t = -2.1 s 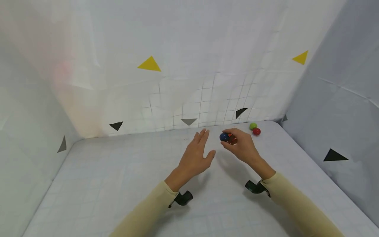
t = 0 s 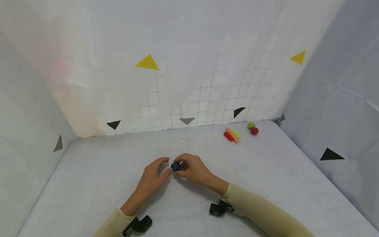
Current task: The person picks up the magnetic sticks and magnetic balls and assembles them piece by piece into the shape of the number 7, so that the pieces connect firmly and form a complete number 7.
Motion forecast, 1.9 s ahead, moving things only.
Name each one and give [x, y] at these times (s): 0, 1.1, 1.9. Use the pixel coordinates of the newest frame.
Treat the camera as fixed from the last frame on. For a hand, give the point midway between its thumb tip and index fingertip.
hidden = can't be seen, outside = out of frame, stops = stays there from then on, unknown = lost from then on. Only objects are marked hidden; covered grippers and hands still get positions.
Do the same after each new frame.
right hand: [178, 168] [193, 163] [203, 155]

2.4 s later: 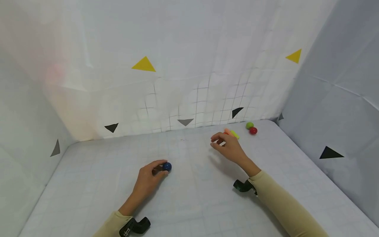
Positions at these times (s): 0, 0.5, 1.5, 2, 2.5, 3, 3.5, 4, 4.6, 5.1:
blue magnetic ball: [168, 167] [167, 166] [167, 166] [167, 166] [167, 167] [168, 165] [169, 164] [169, 164] [186, 169] [178, 161]
yellow-green magnetic stick: [235, 134] [235, 134] [235, 133] [238, 131] [235, 130] [226, 132] [211, 141] [199, 149] [191, 156] [194, 152]
left hand: [171, 167] [171, 167] [171, 167] [171, 167] [171, 168] [172, 166] [173, 165] [173, 165] [185, 166] [185, 162]
right hand: [215, 143] [231, 134] [241, 133] [243, 132] [240, 130] [231, 133] [216, 141] [204, 150] [195, 156] [198, 154]

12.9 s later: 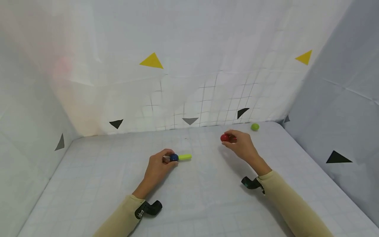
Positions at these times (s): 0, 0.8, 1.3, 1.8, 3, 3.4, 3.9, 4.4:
red magnetic ball: [224, 138] [203, 148] [198, 151] [196, 153] stops
right hand: [228, 139] [206, 149] [201, 152] [199, 154] [198, 155] [197, 154] [198, 155] [201, 149]

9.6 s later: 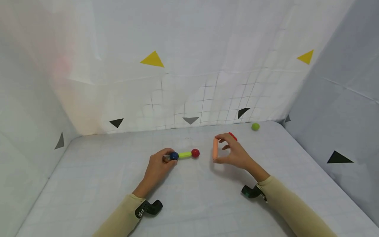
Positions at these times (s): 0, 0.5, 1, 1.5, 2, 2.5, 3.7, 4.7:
long peach magnetic stick: [216, 149] [207, 155] [202, 160] [199, 166] [197, 167] stops
left hand: [180, 158] [179, 157] [179, 157] [180, 157] [180, 157] [180, 157] [181, 156] [198, 167]
right hand: [218, 149] [210, 155] [205, 161] [202, 166] [199, 168] stops

